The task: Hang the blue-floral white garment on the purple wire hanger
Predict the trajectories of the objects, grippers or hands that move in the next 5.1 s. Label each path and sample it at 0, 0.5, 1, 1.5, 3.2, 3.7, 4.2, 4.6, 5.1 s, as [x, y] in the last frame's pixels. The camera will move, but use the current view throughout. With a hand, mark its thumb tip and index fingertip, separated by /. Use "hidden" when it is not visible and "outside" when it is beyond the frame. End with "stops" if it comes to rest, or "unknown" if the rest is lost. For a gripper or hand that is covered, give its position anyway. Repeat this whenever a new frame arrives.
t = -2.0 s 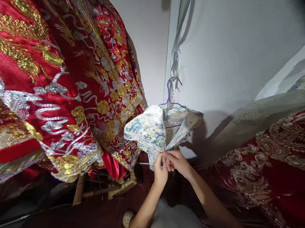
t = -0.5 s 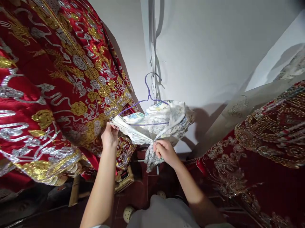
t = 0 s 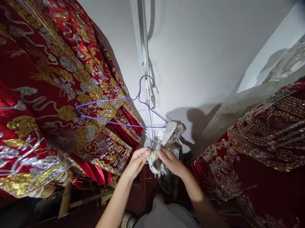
blue-floral white garment: [166, 147] [159, 179] [134, 161] [144, 151] [141, 147] [114, 171] [144, 150] [143, 143] [139, 142]
purple wire hanger: [133, 113] [133, 113] [133, 113] [133, 113] [103, 107] [122, 110] [140, 113] stops
left hand: [149, 150]/[150, 158] [157, 178]/[159, 178] [112, 164]/[108, 174] [112, 128]/[117, 124] [110, 117]/[110, 122] unknown
right hand: [156, 154]/[157, 162] [161, 162]/[161, 160] [152, 127]/[154, 132] [165, 133]/[172, 140] [182, 118]/[171, 123] [179, 139]/[175, 140] [202, 125]/[198, 124] [184, 145]/[186, 144] [147, 157]/[149, 166]

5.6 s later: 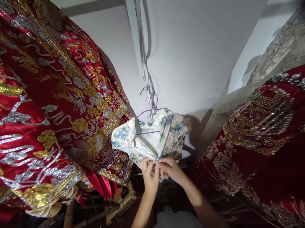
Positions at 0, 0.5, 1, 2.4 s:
blue-floral white garment: [152, 141] [150, 141] [151, 149] [161, 179]
left hand: [157, 165]/[156, 166] [160, 158]/[161, 160] [154, 122]/[155, 124] [159, 164]/[160, 162]
right hand: [156, 163]/[156, 171] [157, 116]/[155, 122] [158, 123]/[157, 129] [161, 161]/[162, 161]

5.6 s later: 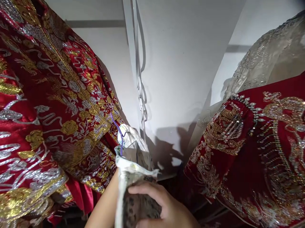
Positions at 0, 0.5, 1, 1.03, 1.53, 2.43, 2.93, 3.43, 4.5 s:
blue-floral white garment: [136, 174] [132, 160] [132, 162] [132, 161] [136, 149] [141, 148] [134, 145] [154, 152] [136, 169]
right hand: outside/[133, 193] [150, 195]/[143, 192] [145, 177]/[146, 181] [145, 177]/[146, 183] [149, 176]/[148, 184] [141, 134]/[140, 140] [141, 152]/[141, 157] [152, 158]/[153, 164] unknown

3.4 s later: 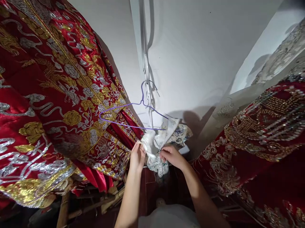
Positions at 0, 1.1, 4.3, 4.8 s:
blue-floral white garment: [161, 144] [143, 162] [149, 151] [138, 147]
left hand: [140, 141]/[141, 142] [122, 162]/[119, 161] unknown

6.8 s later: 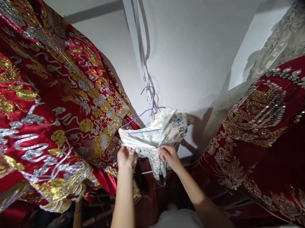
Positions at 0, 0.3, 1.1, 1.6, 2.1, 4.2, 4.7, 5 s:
blue-floral white garment: [156, 136] [166, 136] [161, 179] [159, 168] [150, 157] hidden [145, 157] [149, 151]
left hand: [129, 142]/[129, 143] [153, 147]/[153, 141] [153, 161]/[158, 153] [136, 170]/[138, 167] [136, 129]/[136, 125] unknown
right hand: [160, 150]/[161, 156] [172, 148]/[174, 155] [165, 183]/[155, 174] [167, 127]/[164, 125] [165, 136]/[164, 138] [196, 157]/[181, 156] [166, 162]/[168, 167] [155, 159]/[157, 166]

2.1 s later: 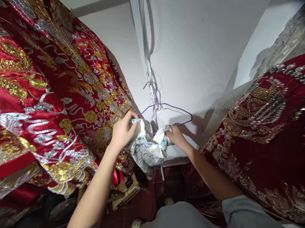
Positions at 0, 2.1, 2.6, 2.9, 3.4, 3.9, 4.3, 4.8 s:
blue-floral white garment: [150, 149] hidden [145, 150] [149, 145] [144, 138] [143, 136] [148, 139] [151, 138]
purple wire hanger: [161, 115] hidden [146, 110] stops
right hand: [166, 131]/[164, 133] [194, 151]/[179, 149] [165, 155]/[167, 160] [155, 152]/[156, 159] [154, 155]/[157, 162] [150, 154]/[152, 161] [153, 114]/[152, 120] [150, 119]/[150, 126]

